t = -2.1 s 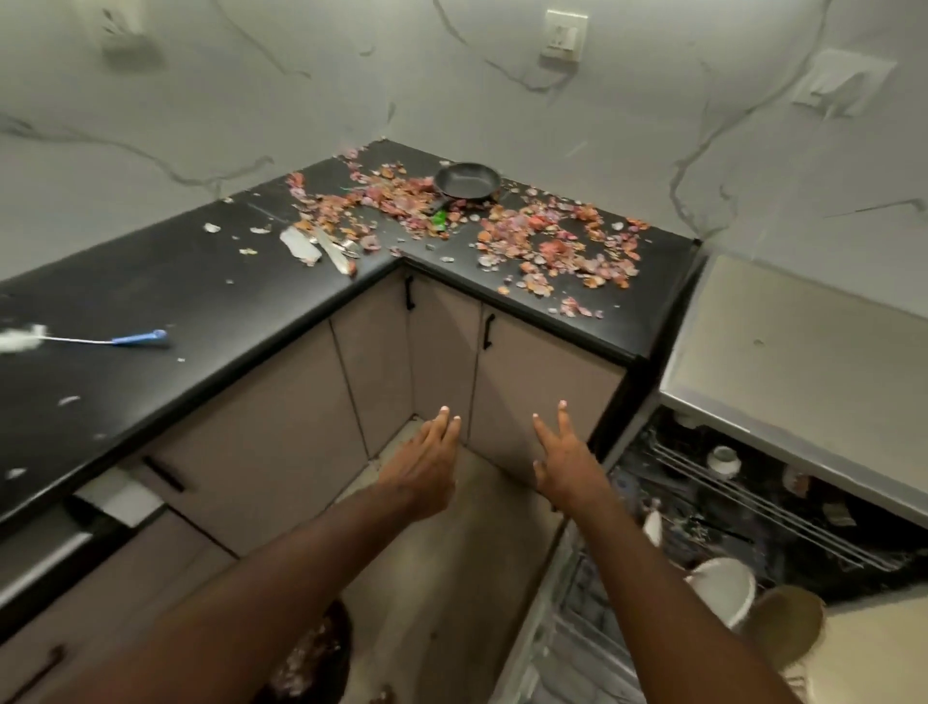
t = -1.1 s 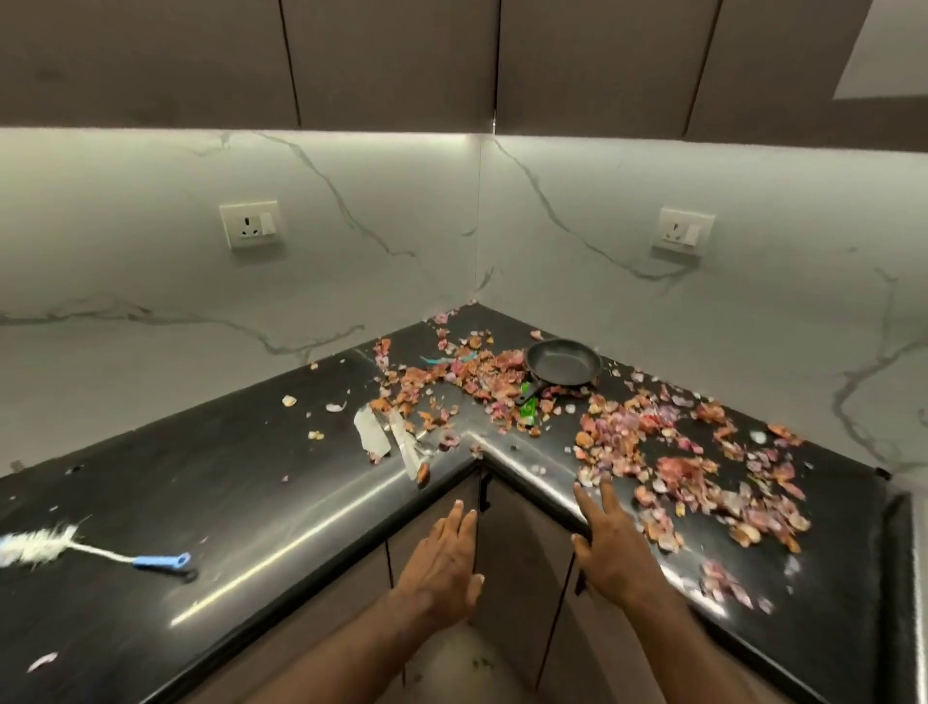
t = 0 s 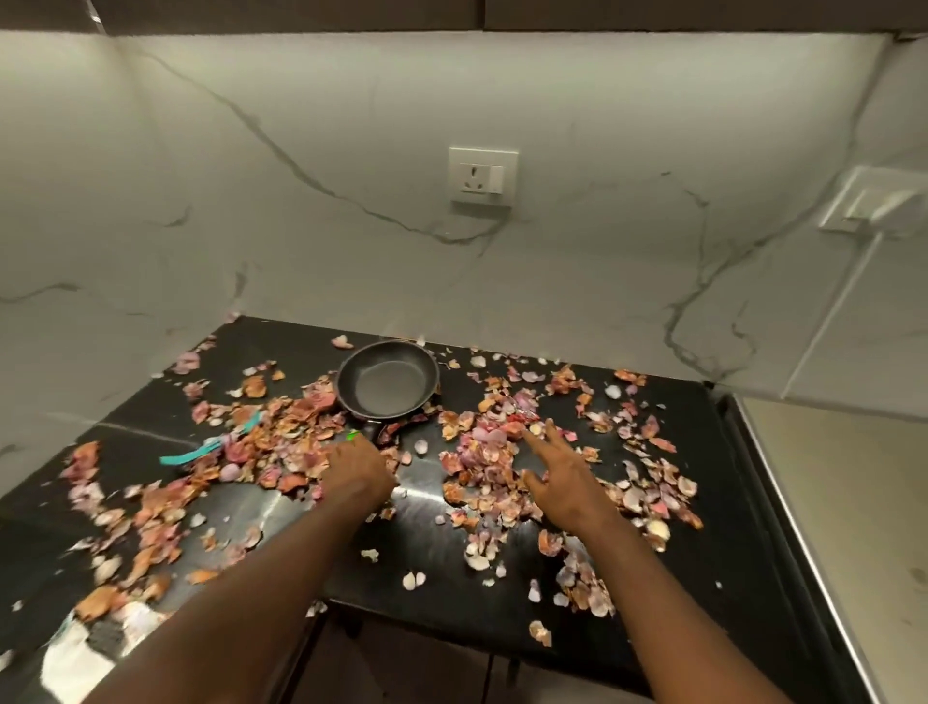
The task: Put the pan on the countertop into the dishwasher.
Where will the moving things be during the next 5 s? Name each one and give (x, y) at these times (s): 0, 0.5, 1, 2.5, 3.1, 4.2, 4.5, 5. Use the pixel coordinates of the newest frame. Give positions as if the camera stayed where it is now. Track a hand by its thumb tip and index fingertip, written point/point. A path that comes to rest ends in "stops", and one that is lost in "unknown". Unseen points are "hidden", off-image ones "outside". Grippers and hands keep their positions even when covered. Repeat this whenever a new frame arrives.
small teal and black frying pan: (387, 382) (418, 345) (739, 369) outside outside outside stops
left hand: (381, 475)/(362, 455) (421, 413)/(412, 433) (699, 532)/(694, 558) outside outside outside outside outside
right hand: (526, 473)/(524, 426) (565, 470)/(571, 428) (770, 543)/(749, 530) outside outside outside outside outside

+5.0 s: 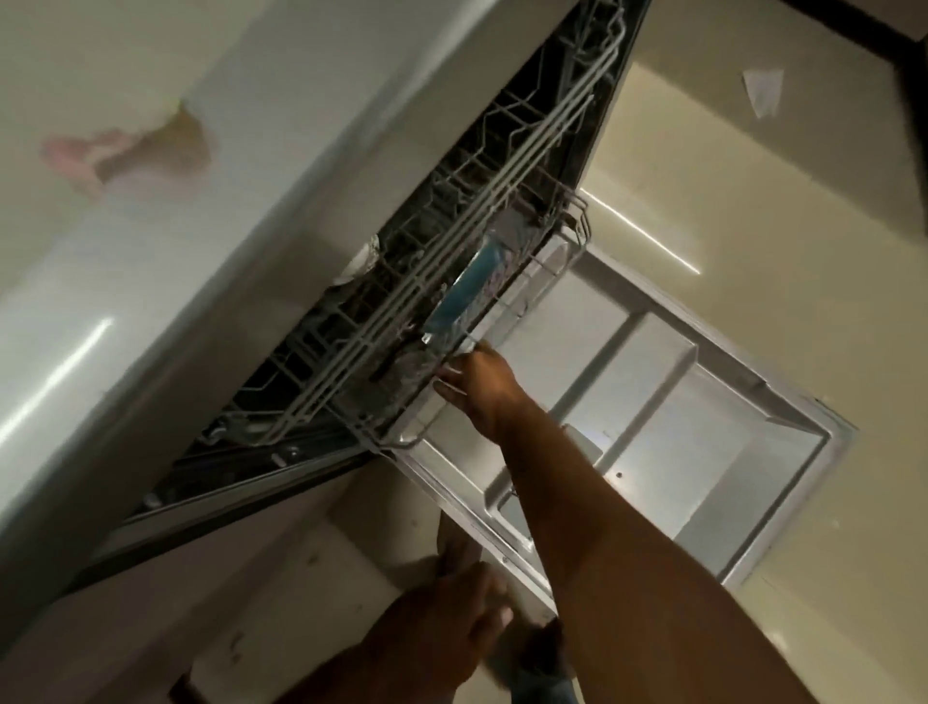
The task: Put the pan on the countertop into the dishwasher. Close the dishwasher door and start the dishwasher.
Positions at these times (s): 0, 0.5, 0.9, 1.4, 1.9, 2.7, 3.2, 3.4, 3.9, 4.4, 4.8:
silver dishwasher door: (624, 428) (624, 428) (623, 442) (627, 440) (619, 445) (674, 498) (783, 541) (811, 538) (715, 341) hidden (679, 113)
left hand: (514, 608)/(508, 569) (524, 586)/(514, 562) (592, 559)/(598, 493) (576, 605)/(569, 537) (599, 628)/(587, 553) outside/(687, 643) outside outside unknown
right hand: (452, 360)/(448, 353) (507, 403)/(507, 395) (730, 578)/(765, 604) (681, 587)/(684, 596) (698, 603)/(703, 612) (733, 635)/(742, 656) outside outside (579, 652)/(639, 694) (414, 528)/(353, 45) (676, 179)/outside

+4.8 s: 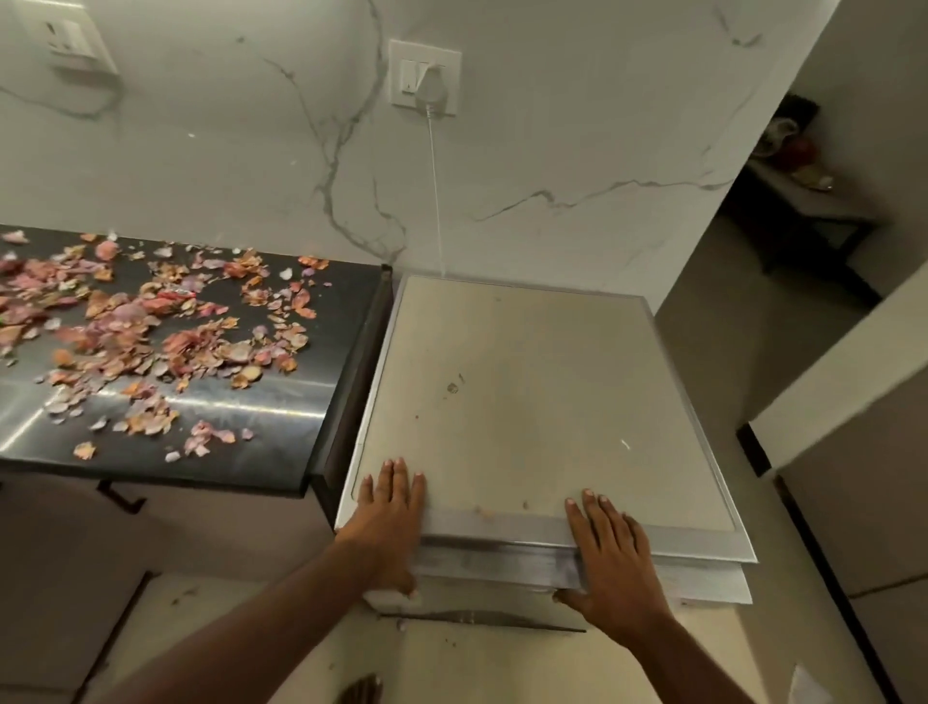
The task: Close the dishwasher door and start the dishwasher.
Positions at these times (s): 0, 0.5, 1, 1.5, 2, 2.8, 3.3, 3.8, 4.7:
silver dishwasher door: (544, 588) (535, 589) (519, 593) (514, 586) stops
left hand: (416, 583)/(416, 467) (417, 538)/(415, 465) (357, 561)/(396, 473) (375, 559)/(394, 475) (376, 581)/(394, 489) (460, 474)/(412, 470) (444, 303)/(424, 296) unknown
right hand: (552, 603)/(578, 508) (561, 586)/(581, 531) (588, 585)/(597, 507) (610, 536)/(612, 490) (611, 537)/(610, 490) (539, 476)/(554, 423) (529, 444)/(533, 359) unknown

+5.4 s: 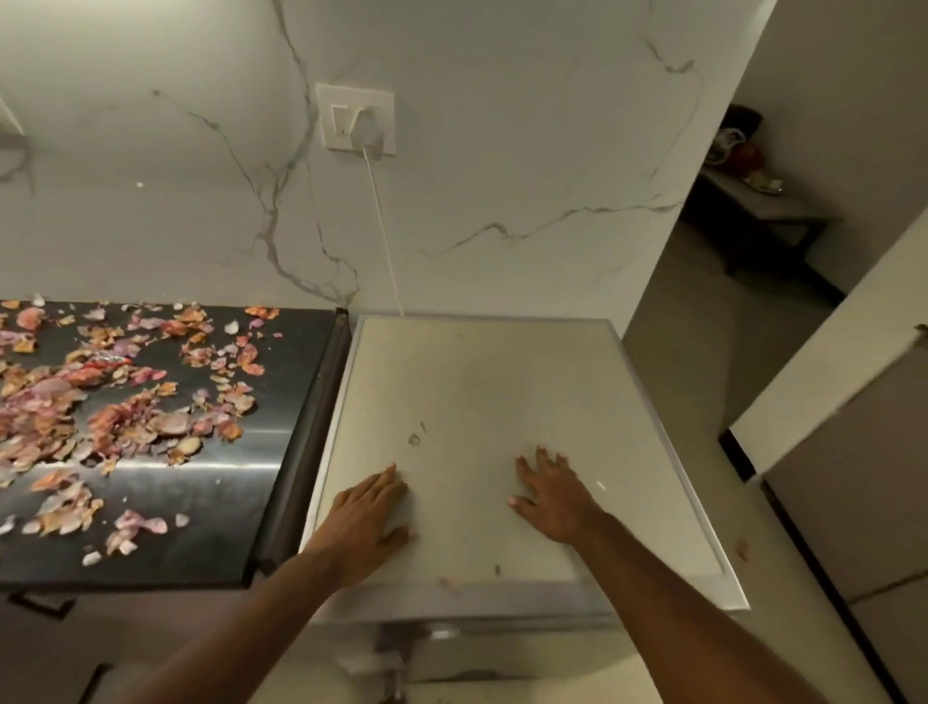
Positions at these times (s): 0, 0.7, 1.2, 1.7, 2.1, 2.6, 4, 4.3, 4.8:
left hand: (413, 526)/(405, 479) (344, 643)/(374, 544) (341, 627)/(374, 544) (335, 633)/(374, 546) (347, 638)/(374, 547) (337, 637)/(374, 548) (367, 662)/(367, 557) (368, 652)/(370, 553) (370, 652)/(369, 552)
right hand: (509, 495)/(522, 454) (583, 650)/(574, 553) (580, 664)/(571, 555) (572, 666)/(570, 555) (572, 671)/(570, 555) stops

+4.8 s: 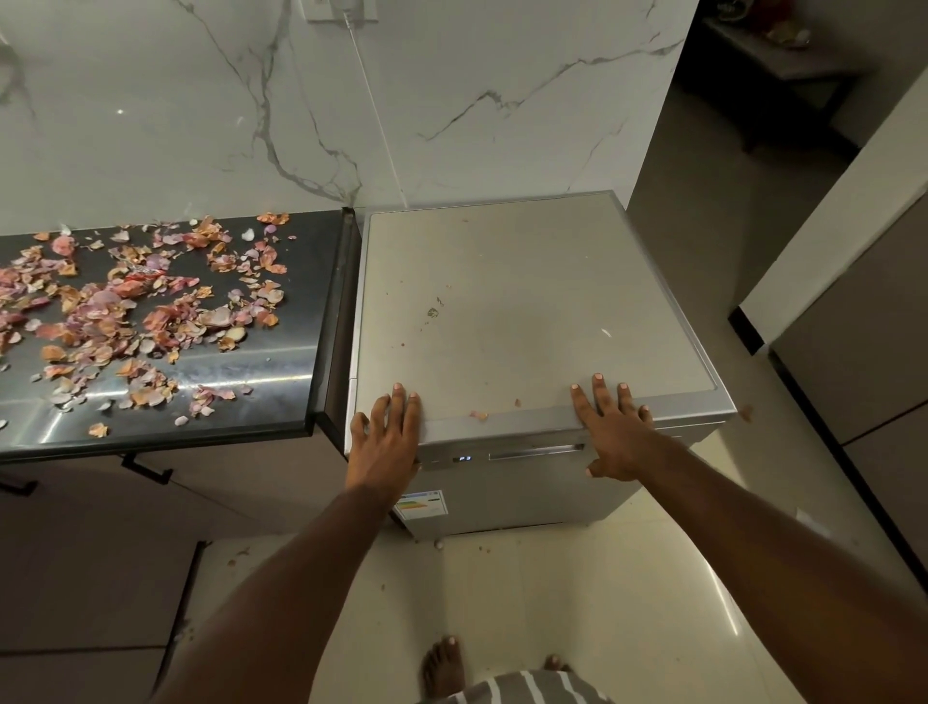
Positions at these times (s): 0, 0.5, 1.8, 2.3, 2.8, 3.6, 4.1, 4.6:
left hand: (417, 472)/(406, 398) (417, 476)/(406, 401) (477, 497)/(442, 383) (477, 502)/(441, 383) (469, 502)/(440, 386) (481, 445)/(457, 361) stops
right hand: (585, 473)/(579, 384) (584, 475)/(580, 384) (690, 446)/(679, 387) (690, 451)/(678, 388) (666, 466)/(678, 395) (586, 436)/(583, 351) (585, 438)/(584, 351) (586, 444)/(581, 355)

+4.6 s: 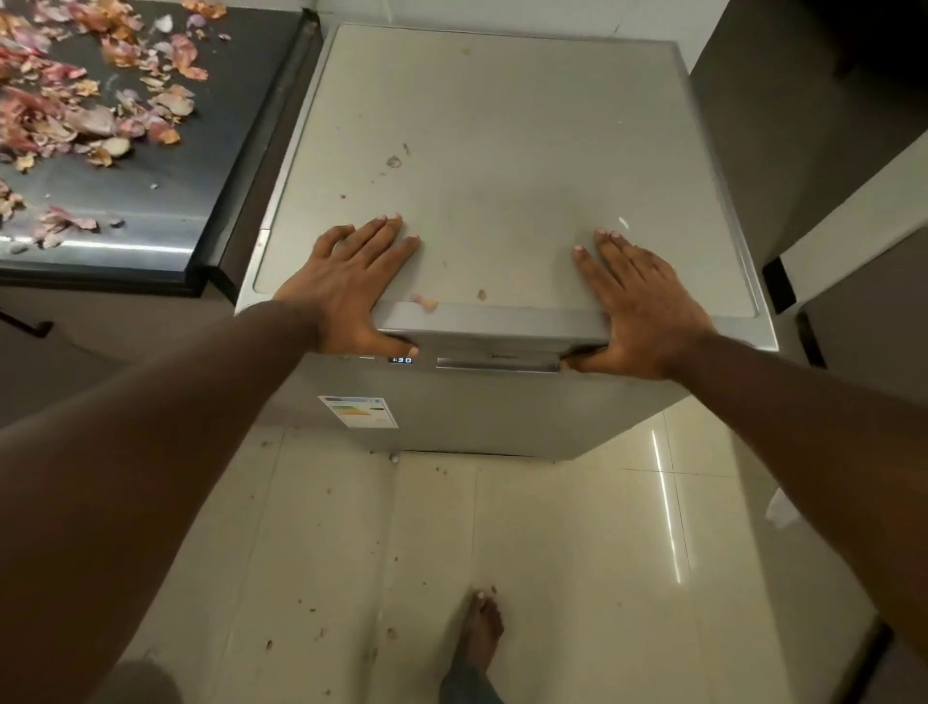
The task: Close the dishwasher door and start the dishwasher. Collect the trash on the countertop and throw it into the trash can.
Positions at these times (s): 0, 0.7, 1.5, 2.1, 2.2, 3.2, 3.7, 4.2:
left hand: (423, 350)/(413, 229) (421, 348)/(413, 227) (421, 346)/(411, 222) (423, 346)/(410, 223) (424, 346)/(410, 221) (414, 343)/(416, 231) (356, 303)/(383, 262) (16, 249)/(40, 253)
right hand: (562, 362)/(582, 242) (562, 360)/(583, 242) (563, 358)/(584, 239) (564, 355)/(584, 234) (563, 353)/(586, 234) (557, 353)/(584, 222) (279, 177)/(356, 202) (24, 179)/(16, 140)

